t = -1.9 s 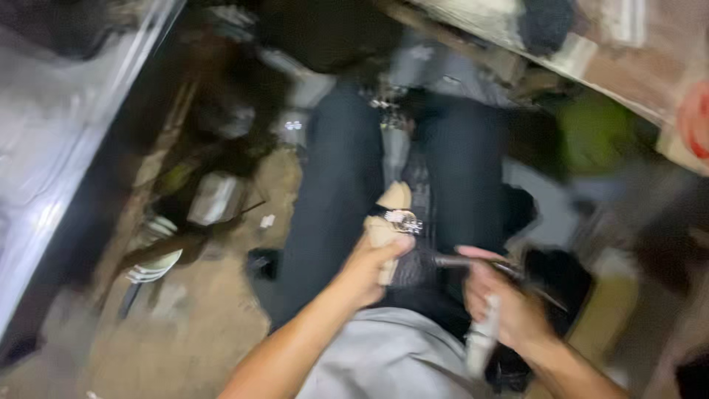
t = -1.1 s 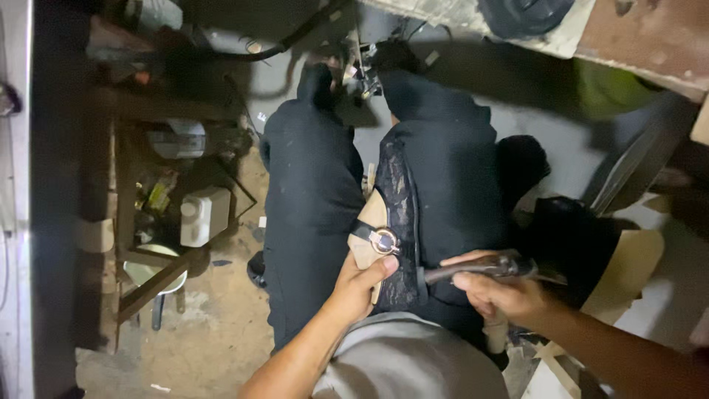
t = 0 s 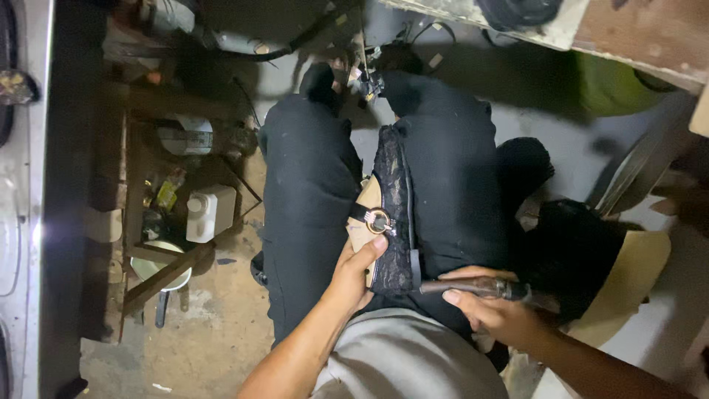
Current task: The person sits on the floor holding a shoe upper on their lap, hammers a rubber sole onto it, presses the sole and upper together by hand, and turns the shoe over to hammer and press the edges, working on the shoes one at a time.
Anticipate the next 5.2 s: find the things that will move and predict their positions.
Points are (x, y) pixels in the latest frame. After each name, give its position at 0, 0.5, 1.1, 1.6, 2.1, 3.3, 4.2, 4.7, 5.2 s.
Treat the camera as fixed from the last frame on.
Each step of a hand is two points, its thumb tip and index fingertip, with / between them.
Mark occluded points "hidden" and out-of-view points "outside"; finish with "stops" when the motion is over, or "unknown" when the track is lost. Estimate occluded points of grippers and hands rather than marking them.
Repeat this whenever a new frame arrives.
black buckled shoe on wooden last: (387, 213) (387, 196) (402, 154) (406, 154) (403, 169) (428, 168) (420, 169) (422, 175) (420, 209)
hammer with white wrapped handle: (493, 293) (469, 285) outside (474, 222) (457, 228) (555, 263) (684, 357) (529, 220) (473, 230)
left hand: (380, 240)/(386, 214) (348, 270)/(342, 195) (337, 153)/(338, 126) (338, 152)/(338, 130) (333, 164)/(331, 145) (390, 205)/(422, 113) (383, 215)/(416, 116) (382, 217)/(407, 133) (394, 230)/(405, 180)
right hand: (447, 294)/(442, 284) (454, 307)/(450, 284) (540, 379)/(549, 321) (431, 255)/(445, 232) (447, 271)/(462, 239) (516, 295)/(526, 275) (591, 330)/(589, 304) (503, 245)/(503, 230) (465, 268)/(481, 251)

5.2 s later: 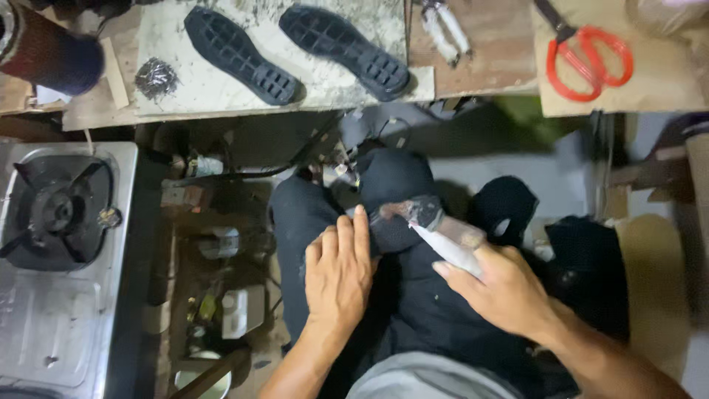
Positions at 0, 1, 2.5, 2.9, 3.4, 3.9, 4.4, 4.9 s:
black buckled shoe on wooden last: (385, 231) (369, 205) (364, 190) (366, 191) (366, 204) (371, 204) (369, 194) (385, 196)
hammer with white wrapped handle: (438, 238) (497, 277) (361, 196) (432, 183) (388, 232) (423, 208) (496, 40) (466, 76)
left hand: (374, 256)/(362, 208) (340, 244)/(302, 199) (333, 215)/(317, 185) (326, 203)/(318, 185) (342, 237)/(313, 196) (340, 234)/(313, 194) (336, 219)/(315, 191) (331, 233)/(333, 217)
right hand: (442, 272)/(453, 255) (527, 253)/(519, 206) (413, 222)/(418, 211) (463, 212)/(461, 188) (427, 255)/(445, 229) (464, 231)/(473, 215) (519, 74)/(534, 32) (464, 183)/(482, 129)

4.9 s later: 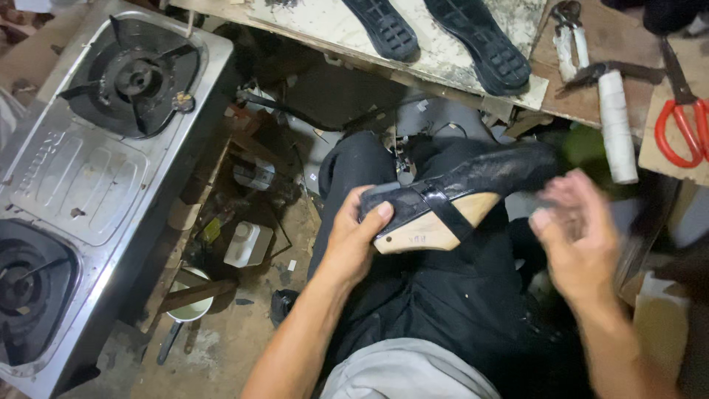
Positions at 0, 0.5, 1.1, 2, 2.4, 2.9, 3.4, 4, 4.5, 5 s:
black buckled shoe on wooden last: (452, 199) (425, 236) (420, 237) (552, 124) outside outside outside stops
black buckled shoe upper on wooden last: hidden hidden hidden outside outside outside outside (454, 42) (411, 284) (423, 293)
left hand: (393, 213)/(393, 200) (400, 249)/(410, 226) (405, 262)/(401, 231) (373, 213)/(394, 202) (361, 187)/(365, 174) (358, 193)/(355, 193) (368, 189)/(365, 190) (383, 183)/(378, 171) (411, 262)/(417, 209) (428, 282)/(427, 216)
right hand: (535, 215)/(571, 173) (428, 278)/(451, 233) (434, 283)/(442, 239) (560, 173)/(584, 122) outside outside outside (473, 72)/(484, 17) (461, 228)/(445, 212) (442, 238)/(438, 230)

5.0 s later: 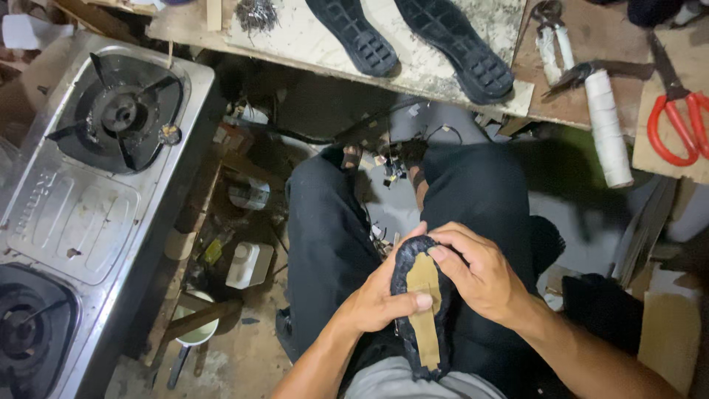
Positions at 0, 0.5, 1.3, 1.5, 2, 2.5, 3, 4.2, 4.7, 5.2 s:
black buckled shoe upper on wooden last: (422, 307) (407, 285) (404, 273) (405, 287) (410, 290) (411, 302) (389, 324) (396, 347) (404, 344) (429, 266)
black rubber sole: hidden hidden (495, 96) (438, 284) (415, 305) (416, 311) (395, 332) (394, 375) (403, 369) (444, 293)
left hand: (425, 299)/(421, 229) (379, 220)/(398, 223) (336, 225)/(370, 204) (349, 238)/(383, 218) (364, 251)/(396, 224) (392, 287)/(391, 245) (372, 296)/(377, 279) (374, 359)/(370, 332) (389, 363)/(378, 341) (400, 313)/(388, 283)
right hand: (436, 252)/(432, 244) (441, 145)/(444, 128) (528, 137)/(523, 106) (472, 290)/(493, 289) (440, 309)/(433, 307) (438, 323)/(435, 323) (411, 343)/(415, 343) (423, 380)/(430, 370) (418, 362)/(432, 359) (462, 292)/(474, 250)

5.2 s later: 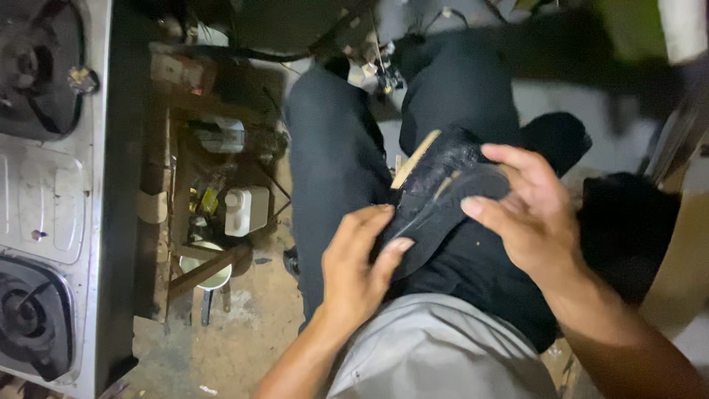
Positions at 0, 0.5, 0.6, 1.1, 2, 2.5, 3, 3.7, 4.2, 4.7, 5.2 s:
black buckled shoe upper on wooden last: (430, 183) (418, 188) (419, 188) (415, 176) (410, 188) (416, 206) (401, 214) (375, 248) (364, 269) (366, 269) (372, 272)
black rubber sole: (445, 216) (437, 255) (438, 251) (427, 216) (415, 209) (423, 225) (415, 250) (379, 268) (368, 291) (365, 292) (375, 293)
left hand: (396, 244)/(379, 213) (401, 236)/(390, 205) (400, 234)/(387, 204) (402, 233)/(388, 200) (418, 193)/(391, 122) (447, 217)/(429, 151) (404, 247)/(376, 192) (384, 279)/(366, 243) (364, 304)/(354, 261) (362, 299)/(351, 274) (355, 303)/(342, 277)
right hand: (469, 211)/(482, 157) (466, 280)/(467, 255) (458, 269)/(461, 244) (459, 203)/(464, 176) (447, 170)/(451, 142) (460, 210)/(466, 180) (439, 248)/(445, 223) (401, 273)/(408, 249) (389, 302)/(394, 275) (383, 283)/(403, 272) (405, 293)/(419, 276)

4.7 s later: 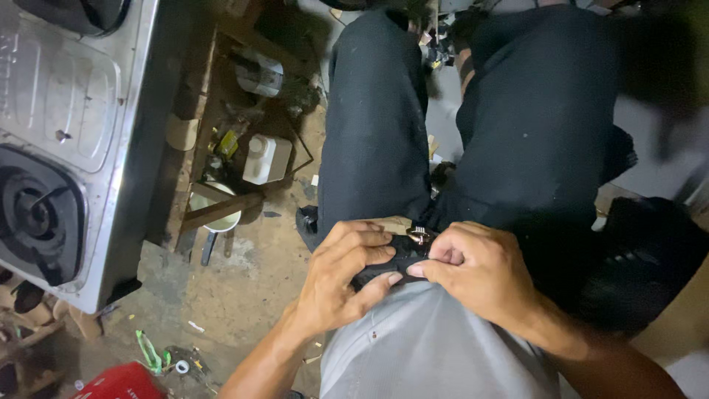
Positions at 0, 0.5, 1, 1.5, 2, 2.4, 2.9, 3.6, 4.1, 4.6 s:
black buckled shoe upper on wooden last: (401, 250) (406, 255) (412, 264) (451, 273) (446, 289) (439, 284) (453, 241) (454, 211) (425, 229) (445, 235)
black rubber sole: (397, 274) (405, 276) (412, 286) (453, 290) (447, 306) (443, 302) (455, 262) (426, 232) (409, 228) (469, 232)
left hand: (393, 280)/(389, 253) (382, 282)/(375, 254) (378, 305)/(381, 267) (434, 296)/(436, 248) (428, 317)/(440, 262) (432, 322)/(441, 261) (438, 290)/(446, 214) (429, 156)/(403, 76) (416, 158)/(429, 102) (451, 135)/(462, 113)
right hand: (415, 268)/(438, 261) (435, 282)/(456, 269) (437, 287)/(460, 252) (465, 302)/(475, 264) (471, 311)/(485, 289) (458, 310)/(463, 281) (492, 266)/(486, 206) (443, 253)/(469, 217) (476, 218)/(452, 178) outside

